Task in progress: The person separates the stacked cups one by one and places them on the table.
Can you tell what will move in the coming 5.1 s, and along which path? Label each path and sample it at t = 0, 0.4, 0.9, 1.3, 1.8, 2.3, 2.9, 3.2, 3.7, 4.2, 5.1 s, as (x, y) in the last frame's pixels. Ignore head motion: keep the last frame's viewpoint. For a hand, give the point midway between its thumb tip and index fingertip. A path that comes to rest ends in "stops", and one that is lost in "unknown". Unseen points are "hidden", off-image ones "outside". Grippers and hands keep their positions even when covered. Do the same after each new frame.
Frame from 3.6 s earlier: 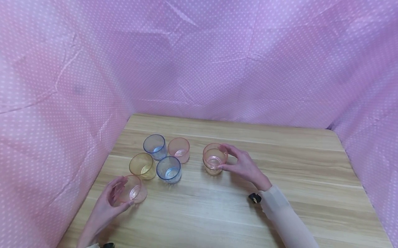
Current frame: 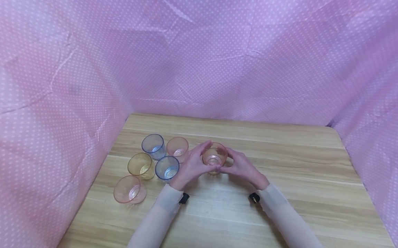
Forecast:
pink transparent plastic cup: (214, 156) (214, 155) (213, 154) (208, 148) (198, 142) (195, 141) (197, 143) (200, 145) (204, 147) stops
yellow transparent plastic cup: (214, 163) (214, 163) (214, 163) (214, 163) (214, 163) (215, 161) (220, 163) (221, 163) (224, 163) (225, 164) hidden
left hand: (214, 154) (214, 154) (213, 154) (208, 148) (197, 142) (193, 140) (197, 141) (199, 143) (203, 146) stops
right hand: (215, 159) (215, 161) (215, 161) (216, 161) (215, 161) (216, 161) (221, 162) (224, 162) (227, 164) (228, 164) unknown

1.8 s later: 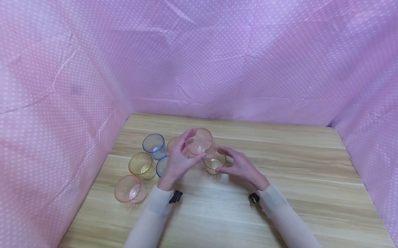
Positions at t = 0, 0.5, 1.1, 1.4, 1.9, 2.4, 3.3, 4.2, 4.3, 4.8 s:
pink transparent plastic cup: (199, 142) (195, 140) (197, 142) (201, 145) (205, 147) stops
yellow transparent plastic cup: (215, 161) (215, 161) (220, 163) (222, 163) (225, 163) (225, 164) hidden (225, 162) stops
left hand: (198, 142) (193, 139) (197, 141) (199, 142) (204, 145) (204, 146) (205, 145) (183, 139) (181, 140) (174, 140)
right hand: (216, 160) (217, 160) (221, 162) (224, 162) (227, 163) (228, 164) unknown

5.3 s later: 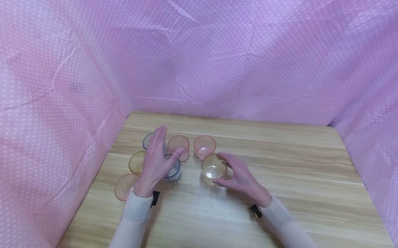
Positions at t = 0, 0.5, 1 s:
yellow transparent plastic cup: (214, 168) (204, 172) (198, 173)
right hand: (214, 170) (203, 173) (198, 174)

